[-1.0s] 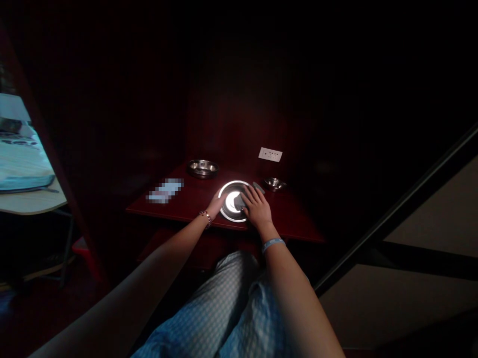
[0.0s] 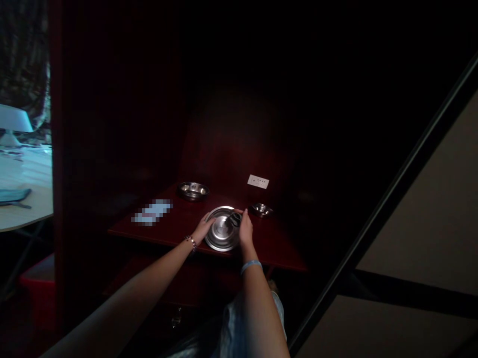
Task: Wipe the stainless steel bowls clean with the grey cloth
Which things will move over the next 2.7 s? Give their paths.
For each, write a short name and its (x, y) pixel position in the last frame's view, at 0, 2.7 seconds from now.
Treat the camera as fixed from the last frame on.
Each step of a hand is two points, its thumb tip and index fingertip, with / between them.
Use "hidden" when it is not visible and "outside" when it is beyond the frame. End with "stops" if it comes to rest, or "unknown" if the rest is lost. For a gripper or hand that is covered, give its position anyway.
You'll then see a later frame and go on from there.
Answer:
large stainless steel bowl: (223, 228) (223, 209)
right hand: (241, 211)/(234, 208) (230, 217)/(234, 228)

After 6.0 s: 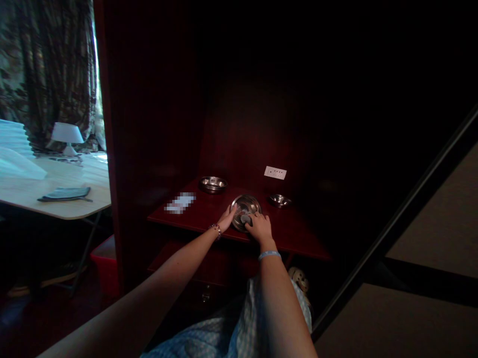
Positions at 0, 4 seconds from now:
grey cloth: (247, 218) (249, 203)
left hand: (236, 203)/(237, 203) (228, 198)/(231, 199)
right hand: (247, 222)/(248, 218) (243, 215)/(244, 204)

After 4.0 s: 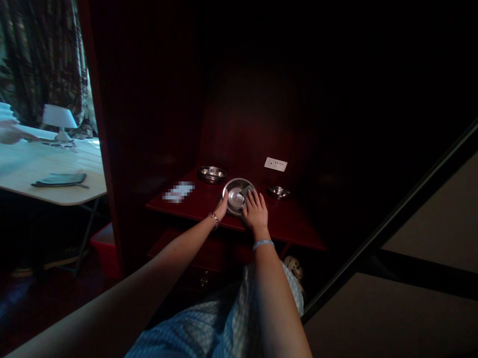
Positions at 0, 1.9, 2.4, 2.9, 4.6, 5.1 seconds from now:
grey cloth: (249, 194) (260, 198) (256, 199) (258, 204) (260, 203) (253, 200)
right hand: (242, 206)/(243, 195) (271, 196)/(258, 190) (254, 198)/(261, 193) (255, 202)/(258, 206) (267, 196)/(262, 206) (256, 195)/(247, 197)

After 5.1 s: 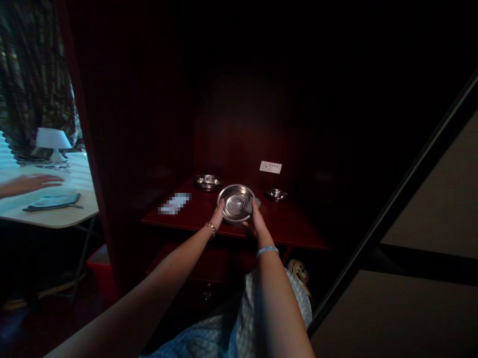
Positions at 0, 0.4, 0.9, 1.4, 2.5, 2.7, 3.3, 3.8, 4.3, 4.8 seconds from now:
grey cloth: (250, 205) (251, 208) (260, 202) (255, 200) (243, 202) (239, 204) (235, 206) (230, 208) (242, 205) (233, 204)
right hand: (252, 199)/(243, 202) (244, 208)/(243, 207) (253, 204)/(256, 201) (255, 210)/(260, 192) (249, 213)/(248, 192) (245, 214)/(244, 193) (237, 215)/(238, 196) (236, 217)/(232, 199) (245, 211)/(248, 194) (236, 214)/(234, 197)

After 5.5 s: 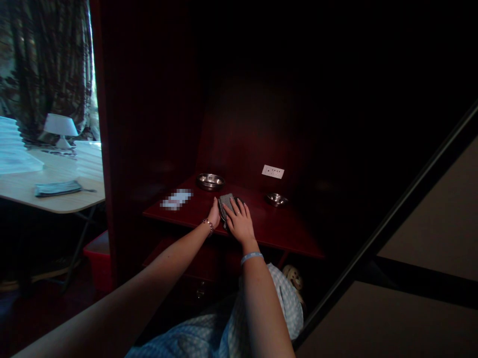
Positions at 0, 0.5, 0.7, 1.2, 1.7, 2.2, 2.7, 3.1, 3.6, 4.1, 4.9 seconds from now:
grey cloth: (228, 204) (228, 204) (229, 205) (237, 204) (234, 203) (235, 202) (237, 202) (235, 202) (234, 202) (234, 204) (243, 206)
left hand: (219, 194)/(227, 198) (219, 194)/(228, 199) (219, 194)/(228, 199) (225, 196)/(228, 199) (229, 198)/(229, 198) (231, 200)/(230, 199) (233, 203)/(230, 200) (232, 203)/(229, 200) (232, 199)/(230, 199) (230, 199)/(228, 199) (227, 198)/(225, 198)
right hand: (228, 217)/(222, 204) (227, 216)/(222, 205) (229, 213)/(226, 202) (238, 209)/(239, 201) (232, 210)/(234, 200) (236, 209)/(234, 201) (236, 209)/(234, 201) (233, 210)/(231, 201) (232, 214)/(231, 202) (231, 212)/(237, 199) (240, 211)/(248, 205)

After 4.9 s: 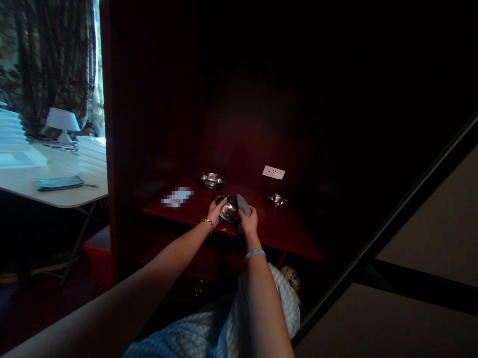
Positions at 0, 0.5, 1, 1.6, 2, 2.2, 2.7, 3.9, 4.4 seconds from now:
grey cloth: (243, 206) (248, 206) (229, 207) (234, 208) (225, 204) (226, 205) (240, 212) (238, 200) (261, 209)
left hand: (228, 197)/(226, 198) (227, 197)/(226, 198) (215, 190)/(228, 196) (228, 197)/(226, 197) (209, 194)/(223, 196) (210, 193)/(226, 195) (219, 197)/(222, 200) (216, 197)/(222, 196) (214, 197)/(220, 196)
right hand: (240, 211)/(248, 205) (248, 206)/(255, 200) (234, 211)/(237, 197) (240, 213)/(244, 198) (223, 221)/(217, 209) (224, 216)/(219, 204) (245, 208)/(246, 206) (240, 207)/(240, 197) (259, 210)/(258, 209)

